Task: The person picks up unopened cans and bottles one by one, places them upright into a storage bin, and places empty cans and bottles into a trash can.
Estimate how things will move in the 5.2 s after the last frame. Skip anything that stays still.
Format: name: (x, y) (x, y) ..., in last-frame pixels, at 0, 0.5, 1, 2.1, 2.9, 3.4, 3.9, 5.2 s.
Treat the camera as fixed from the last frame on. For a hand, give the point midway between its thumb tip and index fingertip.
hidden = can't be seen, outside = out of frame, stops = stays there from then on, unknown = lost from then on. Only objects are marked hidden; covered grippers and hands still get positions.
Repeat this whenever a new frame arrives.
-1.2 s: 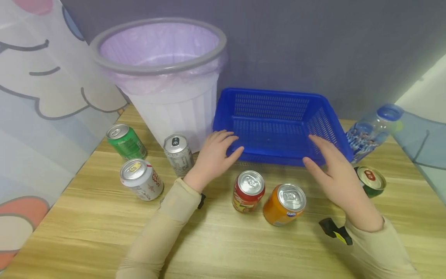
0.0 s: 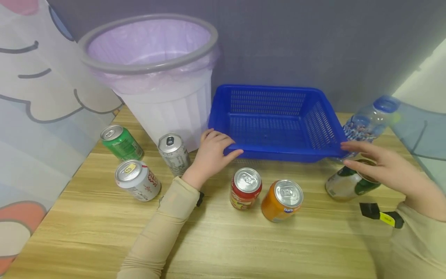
right hand: (350, 153) (360, 163) (360, 173) (358, 179) (357, 175) (356, 176) (350, 183) (353, 180)

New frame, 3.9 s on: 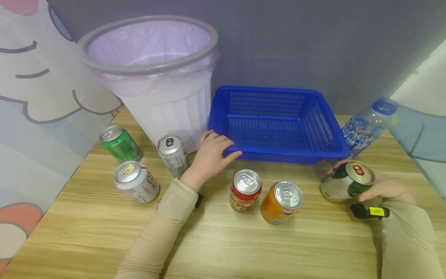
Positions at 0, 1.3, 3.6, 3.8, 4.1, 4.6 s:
dark green and silver can with gold top: (347, 181) (353, 181) (323, 142) (323, 126) (324, 104) (316, 92)
right hand: (349, 185) (352, 182) (322, 133) unknown

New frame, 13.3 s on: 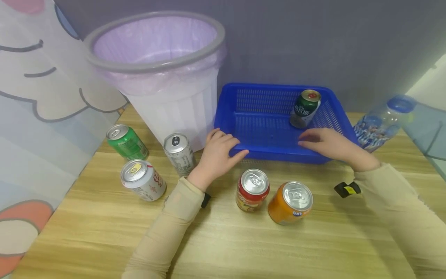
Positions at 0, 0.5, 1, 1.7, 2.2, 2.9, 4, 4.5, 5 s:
right hand: (302, 142) (306, 140) (308, 145) (302, 159) (303, 166) (296, 202) (295, 211) (290, 212) (288, 212)

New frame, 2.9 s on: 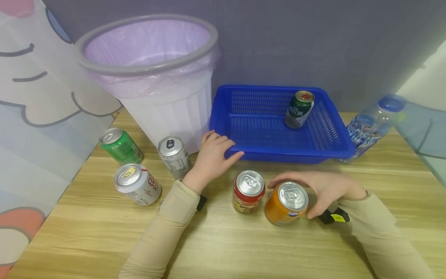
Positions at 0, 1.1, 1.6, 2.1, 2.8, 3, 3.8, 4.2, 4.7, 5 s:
orange Fanta can: (286, 204) (286, 204) (285, 204) (285, 204) (289, 199) (291, 198) (302, 192) (306, 188) (314, 183) (317, 179)
right hand: (292, 202) (290, 212) (286, 213) (284, 213) (288, 209) (290, 207) (301, 199) (305, 194) (315, 187) (318, 181)

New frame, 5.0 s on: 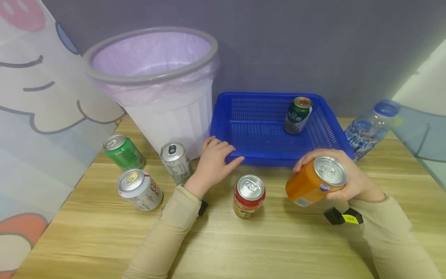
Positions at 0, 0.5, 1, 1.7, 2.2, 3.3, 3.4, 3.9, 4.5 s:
orange Fanta can: (316, 182) (318, 174) (320, 166) (323, 151) (325, 140) (314, 129) (313, 130) (309, 134) (307, 136)
right hand: (316, 183) (319, 171) (322, 158) (334, 140) (338, 126) (317, 116) (316, 118) (308, 124) (304, 128)

